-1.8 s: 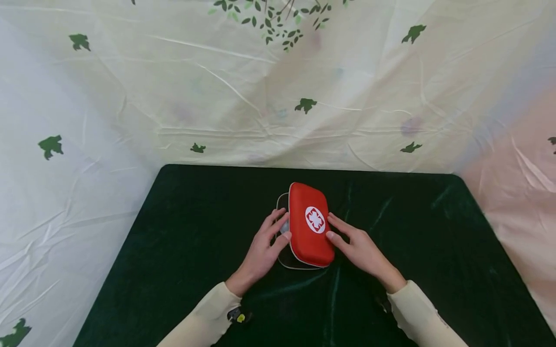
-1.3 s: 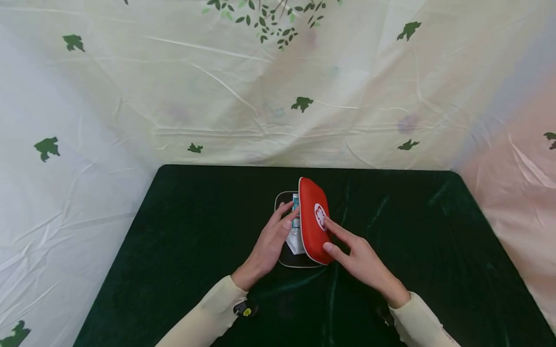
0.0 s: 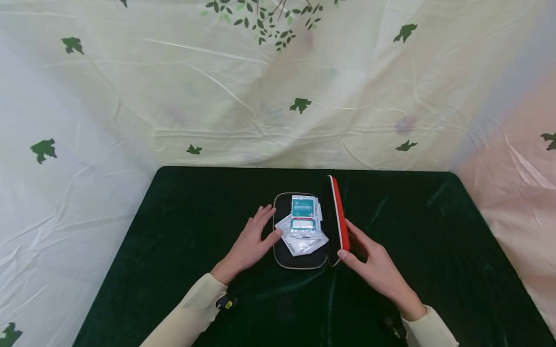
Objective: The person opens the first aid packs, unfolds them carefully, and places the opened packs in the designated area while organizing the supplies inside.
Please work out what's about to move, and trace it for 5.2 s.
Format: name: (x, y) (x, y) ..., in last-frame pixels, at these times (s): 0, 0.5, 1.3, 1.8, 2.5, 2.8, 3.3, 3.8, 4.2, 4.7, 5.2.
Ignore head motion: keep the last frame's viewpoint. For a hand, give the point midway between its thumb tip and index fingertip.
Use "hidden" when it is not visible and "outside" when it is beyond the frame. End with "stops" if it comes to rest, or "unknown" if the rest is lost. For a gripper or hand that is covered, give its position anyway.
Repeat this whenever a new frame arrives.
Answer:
red first aid case: (316, 228) (322, 228) (327, 230) stops
left hand: (280, 219) (277, 231) (279, 239) stops
right hand: (344, 233) (362, 234) (381, 230) (380, 235) (382, 231) (378, 223) (361, 214) (338, 208) (319, 210) (310, 210) (314, 210)

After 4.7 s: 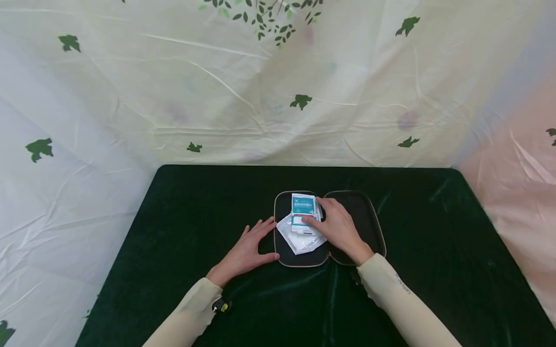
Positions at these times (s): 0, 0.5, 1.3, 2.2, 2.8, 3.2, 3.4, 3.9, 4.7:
teal and white packet: (303, 214) (309, 212) (325, 209) (358, 209) (371, 218) (372, 222) (371, 223) (365, 225) (357, 228)
right hand: (311, 208) (315, 208) (333, 206) (367, 205) (380, 213) (379, 217) (378, 218) (374, 220) (367, 223)

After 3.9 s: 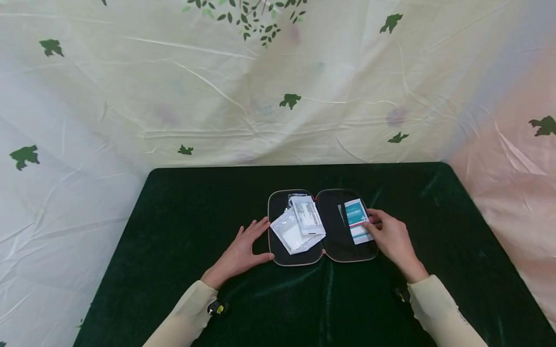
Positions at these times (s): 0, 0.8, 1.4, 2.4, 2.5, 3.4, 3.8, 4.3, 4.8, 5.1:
teal and white packet: (356, 222) (348, 222) (346, 224) (337, 230) stops
right hand: (366, 217) (359, 219) (355, 221) (350, 222) (350, 221) (344, 210) (331, 209) (322, 209) stops

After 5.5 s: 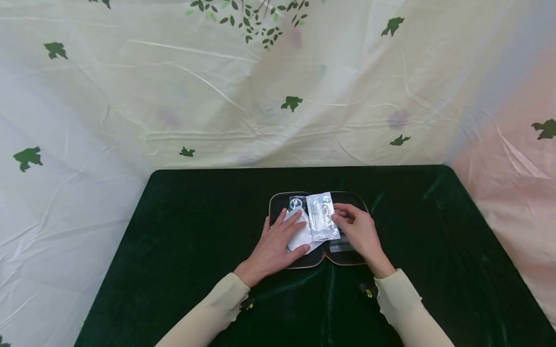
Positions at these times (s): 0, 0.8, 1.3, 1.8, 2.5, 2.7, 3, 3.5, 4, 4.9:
long silver-white packet: (323, 217) (348, 218) (362, 221) (369, 223) (365, 225) (363, 226) (361, 226) (357, 228) (352, 228) (345, 229)
left hand: (309, 234) (320, 241) unknown
right hand: (333, 210) (359, 212) (374, 216) (381, 217) (376, 219) (375, 219) (373, 219) (368, 219) (363, 220) (357, 222)

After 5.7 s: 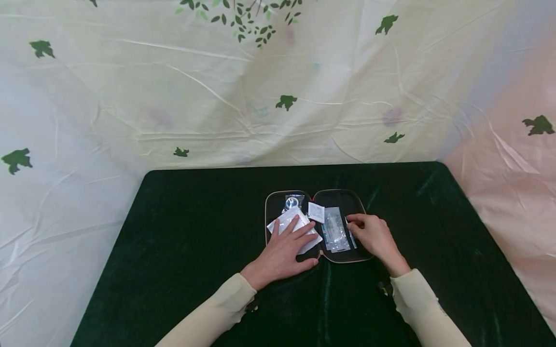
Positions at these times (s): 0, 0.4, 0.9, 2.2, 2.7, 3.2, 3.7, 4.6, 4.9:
small white square packet: (316, 212) (316, 212) (316, 212) (316, 212) (316, 212) (316, 213) (317, 213) (329, 214) (334, 210)
right hand: (349, 221) (349, 221) (350, 220) (336, 212) (325, 208) (318, 207) (317, 209) (335, 207) (342, 204)

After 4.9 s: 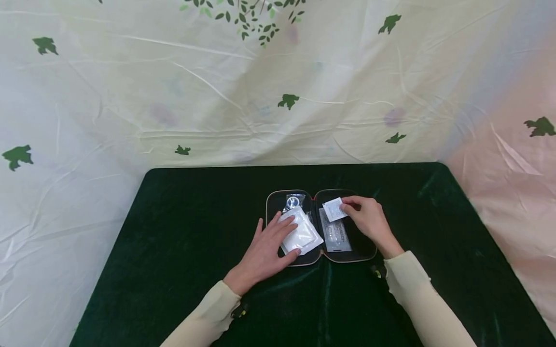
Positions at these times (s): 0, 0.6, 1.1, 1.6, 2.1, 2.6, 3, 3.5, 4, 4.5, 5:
small white square packet: (334, 209) (348, 202) (353, 199) (352, 198) (350, 201) (348, 199) (343, 202) (339, 204) (335, 204) (329, 205) (329, 205)
right hand: (342, 203) (358, 196) (363, 194) (362, 194) (360, 197) (357, 196) (352, 197) (349, 198) stops

